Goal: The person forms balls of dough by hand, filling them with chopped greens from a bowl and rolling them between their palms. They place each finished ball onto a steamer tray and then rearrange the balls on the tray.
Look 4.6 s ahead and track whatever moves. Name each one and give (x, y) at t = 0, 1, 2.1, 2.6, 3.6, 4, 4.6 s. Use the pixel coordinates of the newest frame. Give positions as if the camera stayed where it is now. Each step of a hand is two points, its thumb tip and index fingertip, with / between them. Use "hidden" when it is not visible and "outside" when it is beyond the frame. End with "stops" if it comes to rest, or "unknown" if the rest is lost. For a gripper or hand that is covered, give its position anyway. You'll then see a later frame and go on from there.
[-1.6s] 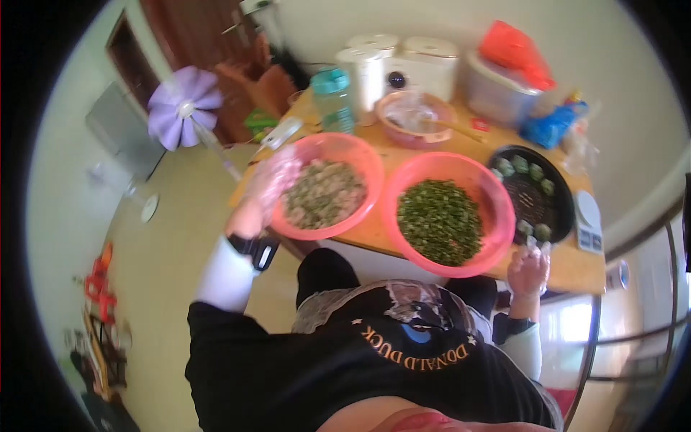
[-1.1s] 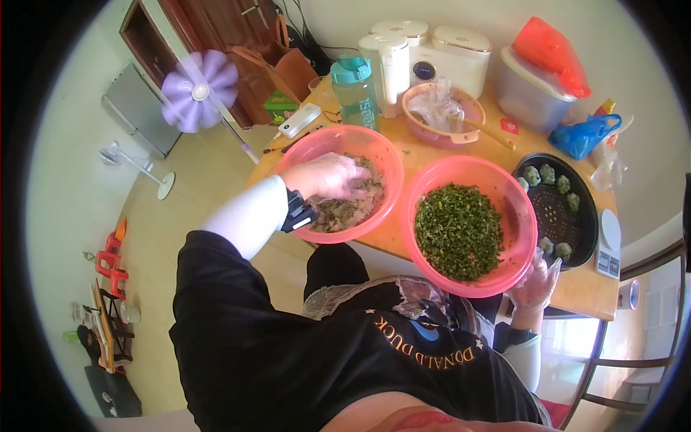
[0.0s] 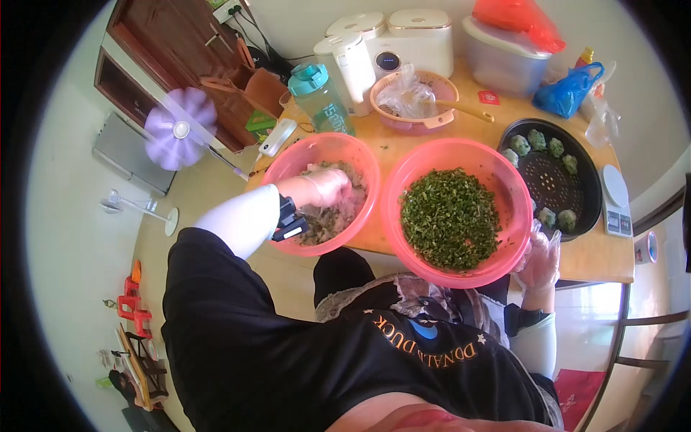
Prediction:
lump of pale green-flecked dough: hidden hidden (294, 176) (279, 177) (307, 199) (306, 213) hidden
left hand: (338, 200)/(344, 197) (357, 198)/(362, 200) (302, 164)/(302, 151) (272, 163)/(276, 154) (293, 180)/(292, 165) (288, 199)/(309, 177) (285, 203)/(313, 173)
right hand: (560, 235)/(529, 222) (557, 242)/(528, 229) (557, 235)/(528, 224) (555, 231)/(526, 218) (532, 244)/(511, 236) (308, 262)/(303, 221) (304, 270)/(300, 200)

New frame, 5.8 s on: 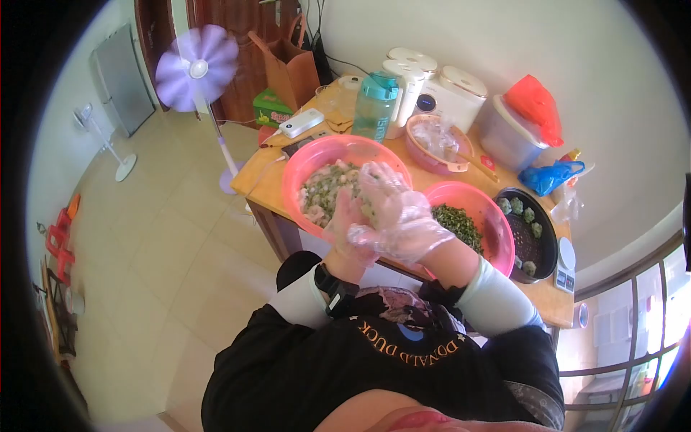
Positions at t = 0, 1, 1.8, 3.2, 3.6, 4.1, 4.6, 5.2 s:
lump of pale green-flecked dough: (367, 210) (327, 197) (355, 207) (356, 207) (354, 206) (355, 205) (347, 199) (336, 196)
left hand: (344, 191)/(381, 175) (352, 201)/(387, 195) (326, 184)/(358, 168) (330, 183)/(353, 168) (330, 180)/(352, 169) (336, 179)/(355, 170) (332, 184)/(348, 167) (316, 180)/(350, 158)
right hand: (359, 232)/(369, 170) (323, 208)/(338, 162) (359, 199)/(359, 196) (357, 185)/(357, 196) (359, 182)/(360, 197) (364, 191)/(356, 192) (359, 189)/(355, 181) (347, 215)/(349, 209)

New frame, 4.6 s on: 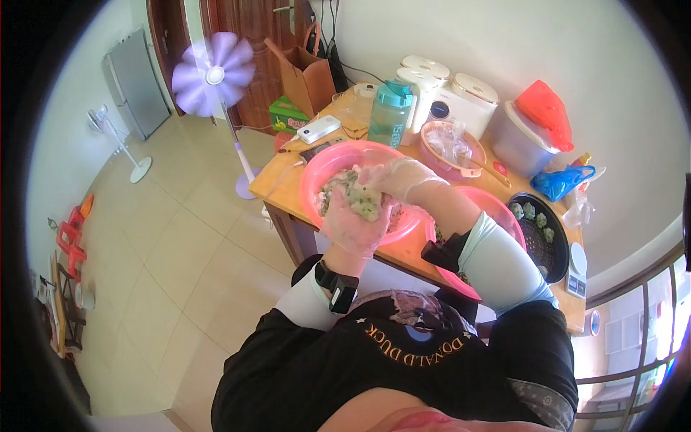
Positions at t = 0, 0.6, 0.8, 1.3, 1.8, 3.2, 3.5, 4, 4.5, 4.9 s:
lump of pale green-flecked dough: (364, 202) (354, 199) (353, 199) (349, 197) (360, 198) (363, 204) (362, 205) (356, 194) (356, 205) (351, 197)
left hand: (350, 186)/(366, 171) (335, 183)/(367, 162) (333, 184)/(361, 165) (322, 184)/(352, 159) (340, 181)/(364, 169) (342, 193)/(370, 179) (342, 188)/(369, 173) (337, 190)/(358, 169) (356, 186)/(373, 168) (357, 182)/(372, 165)
right hand: (376, 192)/(372, 185) (365, 216)/(366, 211) (353, 213)/(350, 199) (357, 216)/(372, 209) (390, 228)/(391, 226) (393, 235)/(394, 234) (390, 235)/(390, 232) (368, 188)/(366, 182) (355, 203)/(343, 177) (359, 212)/(348, 172)

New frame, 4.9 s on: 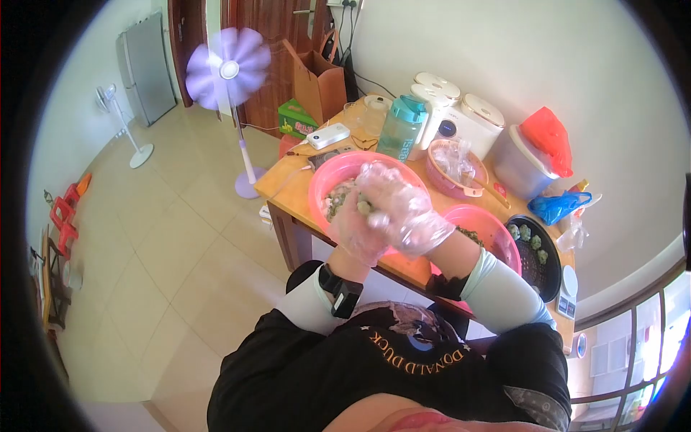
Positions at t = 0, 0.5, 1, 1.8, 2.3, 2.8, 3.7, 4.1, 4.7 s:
lump of pale green-flecked dough: (365, 205) (362, 206) (359, 207) (371, 203) hidden hidden (378, 210) (429, 243) (442, 253)
left hand: (372, 192)/(387, 176) (356, 183)/(377, 167) (347, 184)/(375, 171) (352, 182)/(382, 172) (359, 188)/(377, 166) unknown
right hand: (371, 221)/(363, 181) (359, 261)/(353, 201) (368, 256)/(363, 188) (376, 224)/(378, 181) (361, 266)/(371, 196) (363, 261)/(368, 188) (494, 190)/(479, 171) (465, 277)/(468, 240) (475, 298)/(471, 264)

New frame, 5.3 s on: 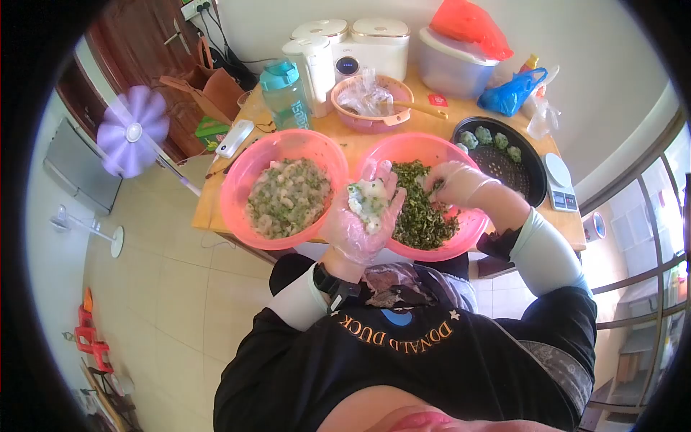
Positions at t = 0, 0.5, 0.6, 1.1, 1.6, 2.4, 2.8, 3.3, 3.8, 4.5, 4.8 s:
lump of pale green-flecked dough: (368, 203) (383, 187) (381, 182) (389, 187) (388, 184) (384, 184) (384, 183) (383, 189) (377, 186) (382, 182) (380, 187)
pinch of chopped greens: (436, 189) (384, 182) (382, 176) (389, 180) (387, 177) (384, 174) (386, 170) (382, 182) stops
left hand: (352, 181)/(374, 161) (383, 166)/(398, 157) (381, 165)/(396, 158) (362, 157)/(385, 148) (366, 158)/(388, 144) (368, 157)/(385, 143) (373, 160)/(382, 145) (377, 161)/(395, 149) (375, 167)/(379, 146) (372, 164)/(380, 150) (369, 160)/(386, 152)
right hand: (434, 199)/(429, 189) (389, 196)/(377, 182) (394, 187)/(381, 171) (425, 172)/(420, 166) (402, 197)/(398, 180) (394, 195)/(387, 186) (392, 194)/(387, 190) (388, 186)/(379, 173) (402, 192)/(393, 177) (392, 192)/(388, 189) (384, 192)/(377, 184)

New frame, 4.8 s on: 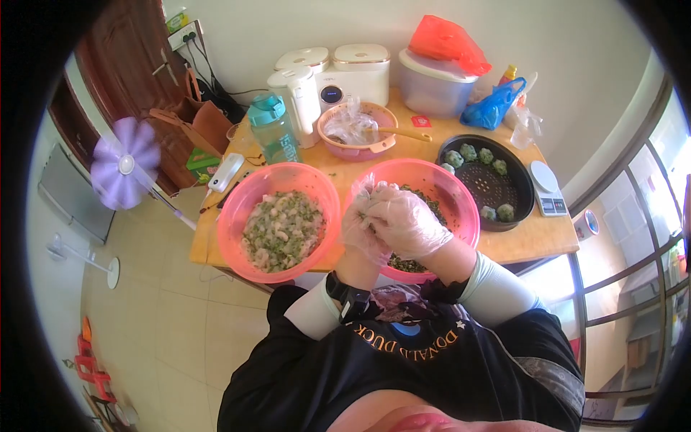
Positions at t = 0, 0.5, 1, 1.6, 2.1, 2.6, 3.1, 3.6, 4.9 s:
lump of pale green-flecked dough: (370, 218) (371, 213) (373, 214) (371, 212) (375, 214) (373, 209) (387, 210) (371, 208) (388, 209)
pinch of chopped greens: (369, 212) (370, 208) (372, 209) (368, 214) (375, 211) (373, 207) (387, 208) (369, 204) (386, 207)
left hand: (358, 192)/(374, 183) (357, 192)/(363, 180) (358, 193)/(365, 180) (360, 195)/(365, 177) (365, 194)/(380, 181) (363, 186)/(379, 181) (375, 188)/(387, 187) (351, 189)/(367, 186) (367, 185)/(392, 181)
right hand: (375, 223)/(367, 216) (414, 209)/(409, 204) (396, 220)/(396, 222) (385, 229)/(372, 207) (378, 223)/(369, 193) (382, 220)/(377, 203) (395, 218)/(382, 203) (395, 214)/(387, 204) (394, 200)/(383, 175)

